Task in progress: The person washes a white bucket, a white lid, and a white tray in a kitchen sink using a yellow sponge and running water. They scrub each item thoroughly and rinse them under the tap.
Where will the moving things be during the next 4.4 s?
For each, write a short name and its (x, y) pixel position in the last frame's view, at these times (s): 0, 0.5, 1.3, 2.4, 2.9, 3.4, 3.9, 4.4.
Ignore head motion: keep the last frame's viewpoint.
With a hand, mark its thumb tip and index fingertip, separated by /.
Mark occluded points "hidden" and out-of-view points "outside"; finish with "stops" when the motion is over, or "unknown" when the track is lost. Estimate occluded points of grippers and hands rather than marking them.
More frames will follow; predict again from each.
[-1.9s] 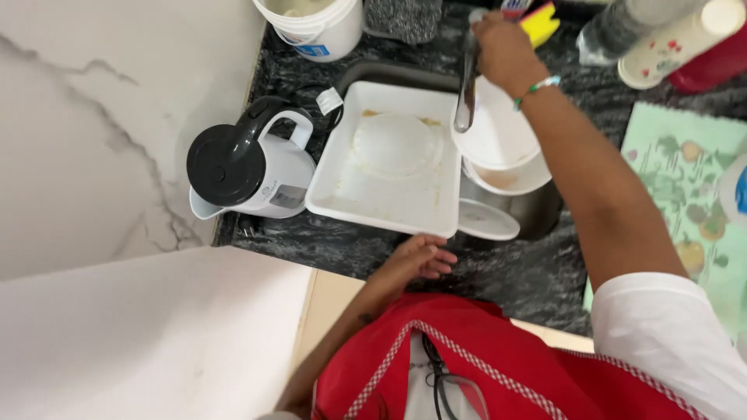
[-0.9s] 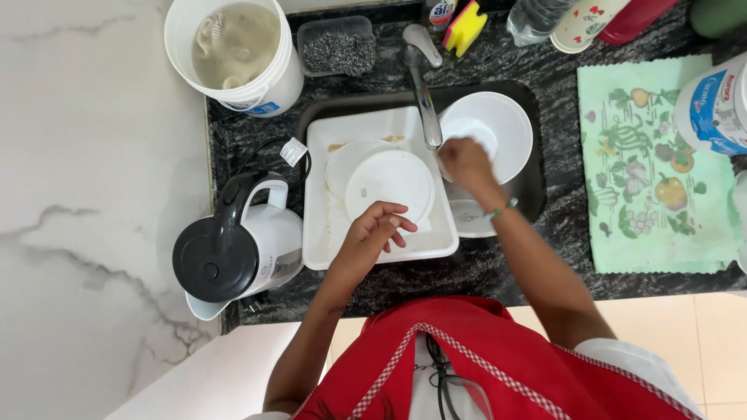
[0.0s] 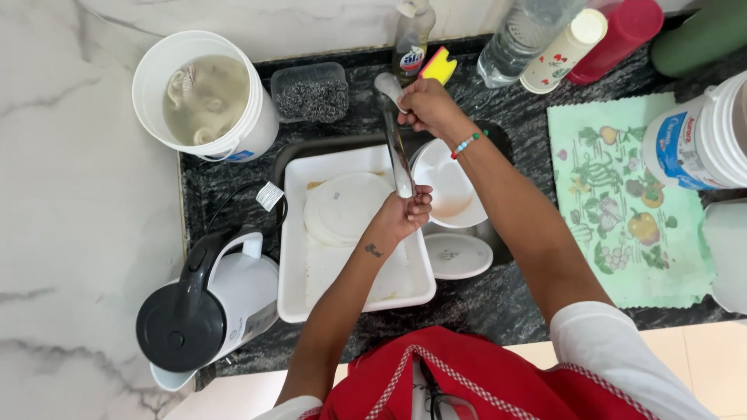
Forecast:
clear dish soap bottle: (411, 44) (409, 43) (541, 95) (457, 218) (443, 209) (430, 204) (424, 210) (423, 207)
left hand: (421, 192)/(429, 190) (406, 204)/(413, 203) (462, 129)/(462, 141) (492, 187)/(472, 223) (437, 161)/(447, 187) (396, 130)/(409, 113) (402, 127)/(418, 116) (403, 126)/(418, 116)
right hand: (400, 103)/(399, 104) (404, 61)/(425, 39) (557, 105)/(519, 91) (455, 244)/(475, 215) (437, 234)/(472, 220) (428, 226)/(437, 207) (415, 223)/(424, 204) (414, 221)/(423, 202)

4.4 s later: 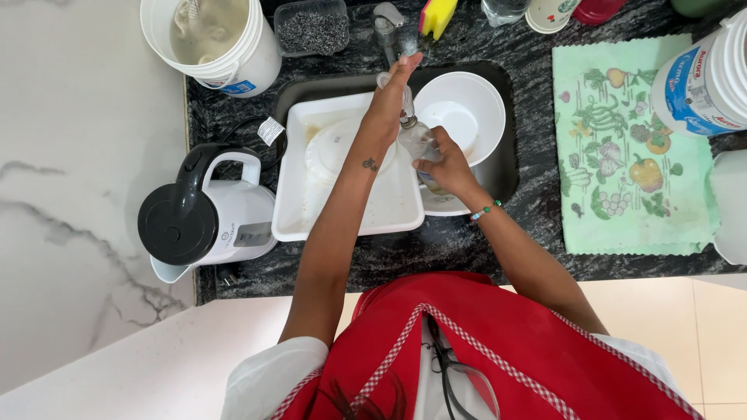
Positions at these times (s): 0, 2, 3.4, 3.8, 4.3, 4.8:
clear dish soap bottle: (425, 152) (449, 150) (532, 73) (525, 67) (516, 21) outside
yellow and pink sponge: (437, 16) (437, 16) (444, 7) (445, 21) (433, 26) (427, 31)
left hand: (403, 56)/(421, 52) (416, 52)/(444, 29) (449, 27)/(446, 3) (449, 37)/(447, 15) (427, 31)/(420, 11) (420, 46)/(408, 23)
right hand: (414, 162)/(423, 142) (483, 160)/(447, 180) (480, 119)/(503, 77) (481, 103)/(500, 60) (529, 49)/(516, 3) outside

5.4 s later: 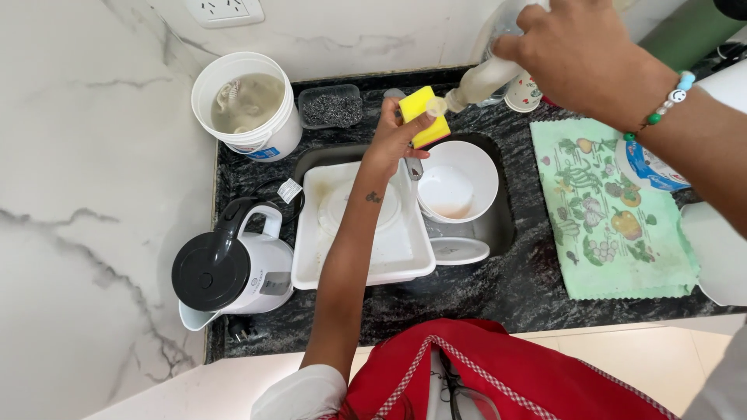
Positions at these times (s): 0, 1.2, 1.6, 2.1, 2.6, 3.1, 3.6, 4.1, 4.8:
clear dish soap bottle: (504, 65) (482, 78) (492, 83) (511, 81) (459, 96) (424, 87) stops
yellow and pink sponge: (424, 117) (419, 136) (427, 138) (439, 136) (354, 180) (430, 210) (398, 206) (398, 176) (470, 182)
left hand: (431, 113)/(412, 107) (417, 121)/(419, 115) (435, 126)/(433, 118) (444, 128)/(448, 116) (354, 170)/(348, 161) (427, 190)/(429, 190) (392, 209)/(381, 182) (367, 194)/(372, 186) (425, 175)/(431, 173)
right hand: (547, 43)/(502, 44) (515, 62)/(486, 67) (531, 59)/(503, 61) (558, 59)/(532, 67) (449, 120)/(449, 86) (433, 111)/(448, 87) (392, 195)/(385, 193) (401, 139)/(391, 173) (473, 180)/(467, 170)

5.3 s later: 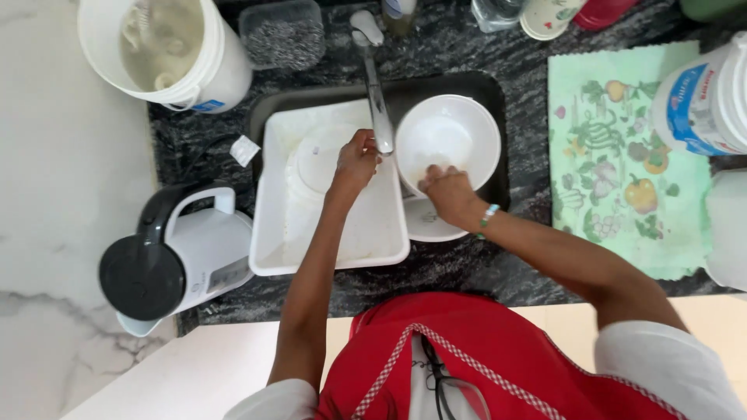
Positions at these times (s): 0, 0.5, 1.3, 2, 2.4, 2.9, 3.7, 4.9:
yellow and pink sponge: (434, 177) (451, 166) (455, 177) (460, 188) (488, 219) (600, 206) (550, 172) (427, 104)
white plastic bucket: (448, 144) (449, 131) (480, 192) (469, 148) (502, 188) (602, 219) (612, 219) (497, 128)
chrome swivel faucet: (376, 100) (387, 63) (341, 82) stops
left hand: (376, 140)/(378, 132) (491, 69)/(469, 59) (345, 122)/(317, 68) (376, 116)/(379, 96) (511, 143)/(521, 114) (551, 169)/(613, 147) (568, 173)/(619, 148) (420, 99)/(453, 44)
right hand: (439, 189)/(429, 186) (468, 181)/(445, 167) (480, 157)/(457, 150) (479, 221)/(464, 201) (502, 238)/(476, 232) (610, 223)/(605, 176) (548, 168)/(549, 165) (426, 125)/(437, 111)

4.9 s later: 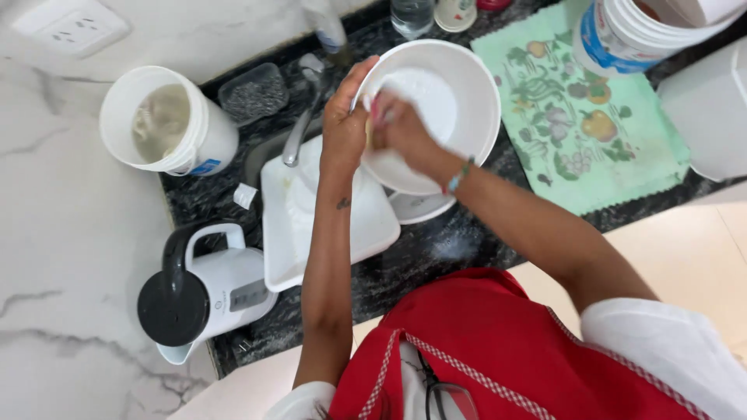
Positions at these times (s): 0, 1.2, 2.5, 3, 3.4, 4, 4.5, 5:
white round lid: (420, 204) (420, 204) (420, 204) (420, 204) (420, 204) (408, 205) (401, 172) (310, 194)
yellow and pink sponge: (375, 121) (438, 145) (506, 116) (450, 93) (494, 109) (411, 199) (388, 176) (362, 151)
white plastic bucket: (427, 117) (381, 128) (431, 147) (401, 126) (395, 140) stops
chrome swivel faucet: (302, 123) hidden (312, 129) (345, 100) (360, 100) stops
left hand: (364, 117)/(372, 68) (326, 131)/(332, 72) (284, 138)/(291, 126) (411, 89)/(397, 81) (398, 144)/(379, 119) (378, 215)/(384, 207) (357, 184)/(357, 166) (298, 198)/(288, 182)
right hand: (380, 138)/(385, 124) (470, 167)/(431, 155) (496, 129)/(498, 105) (442, 109)/(449, 86) (480, 107)/(494, 97) (423, 225)/(406, 205) (434, 143)/(421, 125) (357, 144)/(361, 131)

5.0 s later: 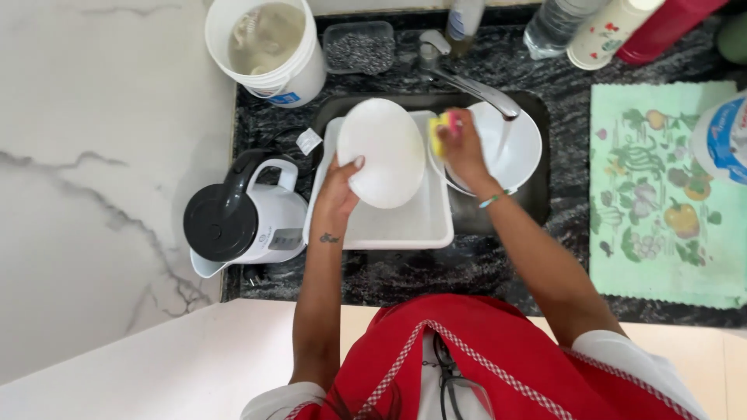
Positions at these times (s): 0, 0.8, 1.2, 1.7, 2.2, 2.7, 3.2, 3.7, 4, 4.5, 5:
white round lid: (381, 153) (372, 127) (405, 136) (420, 136) (377, 114) (372, 122) (375, 112) (394, 119) (384, 109) (445, 144) (496, 133)
yellow and pink sponge: (442, 132) (444, 113) (461, 169) (425, 96) (370, 146) (415, 159) hidden hidden hidden (405, 113) (405, 113)
left hand: (369, 152)/(363, 131) (314, 113)/(344, 104) (355, 101)/(373, 107) (392, 129)/(388, 97) (342, 102)/(341, 75) (342, 121)/(329, 83) (345, 114)/(332, 73) (368, 116)/(358, 75) (354, 110)/(338, 68) (419, 124)/(410, 111) (486, 108)/(467, 98)
right hand: (441, 123)/(450, 111) (429, 106)/(439, 100) (448, 169)/(453, 159) (432, 117)/(425, 85) (378, 140)/(372, 110) (407, 98)/(397, 89) (418, 97)/(411, 80) (436, 119)/(428, 88) (447, 123)/(432, 103) (481, 116)/(473, 118) (533, 122)/(536, 117)

